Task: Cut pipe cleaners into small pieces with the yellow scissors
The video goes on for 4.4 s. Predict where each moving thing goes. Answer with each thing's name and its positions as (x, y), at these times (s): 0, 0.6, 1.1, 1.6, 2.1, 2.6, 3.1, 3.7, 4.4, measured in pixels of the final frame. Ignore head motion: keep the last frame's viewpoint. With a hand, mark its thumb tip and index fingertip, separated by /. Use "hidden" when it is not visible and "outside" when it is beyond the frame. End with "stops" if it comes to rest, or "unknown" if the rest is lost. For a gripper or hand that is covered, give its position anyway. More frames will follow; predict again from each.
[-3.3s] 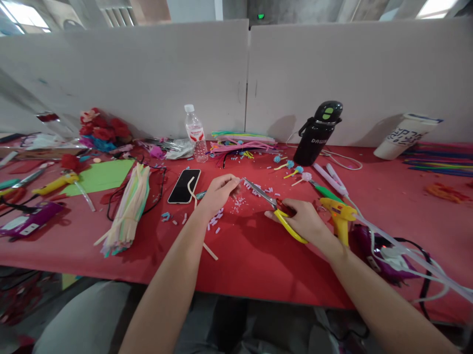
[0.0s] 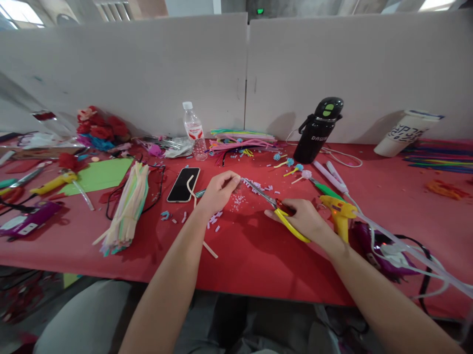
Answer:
short lilac pipe cleaner piece: (242, 178) (242, 178) (242, 177) (241, 179) (217, 188) hidden hidden hidden hidden
left hand: (241, 179)/(241, 187) (240, 179)/(241, 187) (240, 179)/(240, 187) (239, 179)/(238, 188) (221, 200)/(218, 205) (253, 191)/(255, 189) (257, 192)/(259, 192) (239, 186)/(239, 186) (255, 191)/(256, 189)

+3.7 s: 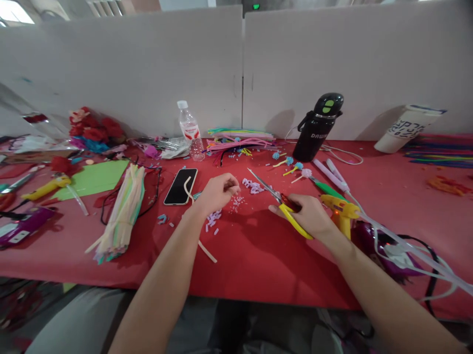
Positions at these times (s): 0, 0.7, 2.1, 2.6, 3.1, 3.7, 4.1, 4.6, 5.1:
short lilac pipe cleaner piece: hidden (252, 190) (238, 179) stops
left hand: (237, 188)/(238, 188) (254, 192)/(254, 190) (237, 177)/(236, 186) (239, 179)/(238, 192) stops

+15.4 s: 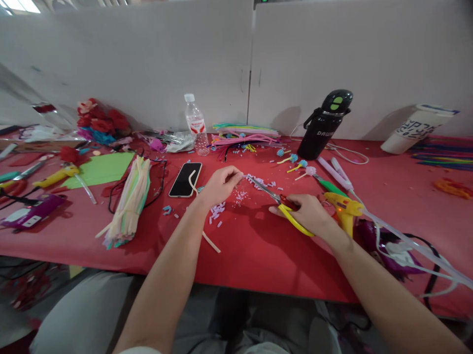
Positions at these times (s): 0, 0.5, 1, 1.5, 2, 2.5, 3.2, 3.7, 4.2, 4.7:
yellow-handled scissors: (282, 202) (281, 201) (281, 202) (281, 203) (281, 203) (283, 199) (290, 194) (286, 195) (281, 201) (281, 202)
short lilac pipe cleaner piece: (245, 176) (245, 177) (244, 177) (243, 177) (243, 177) (223, 198) hidden hidden hidden hidden
short lilac pipe cleaner piece: hidden hidden hidden hidden hidden hidden (262, 183) (239, 174) stops
left hand: (243, 175)/(241, 182) (244, 175)/(242, 182) (244, 175)/(241, 183) (243, 173)/(237, 185) (243, 174)/(238, 186) (223, 197)/(212, 205) (262, 188)/(259, 189) (240, 176)/(237, 177) (238, 176)/(237, 177) (240, 174)/(239, 182)
right hand: (274, 211)/(298, 212) (274, 210)/(298, 212) (274, 211)/(297, 213) (274, 211)/(297, 214) (273, 211)/(296, 213) (276, 206)/(301, 209) (282, 199)/(306, 203) (278, 203)/(303, 206) (275, 209)/(297, 210) (274, 210)/(295, 211)

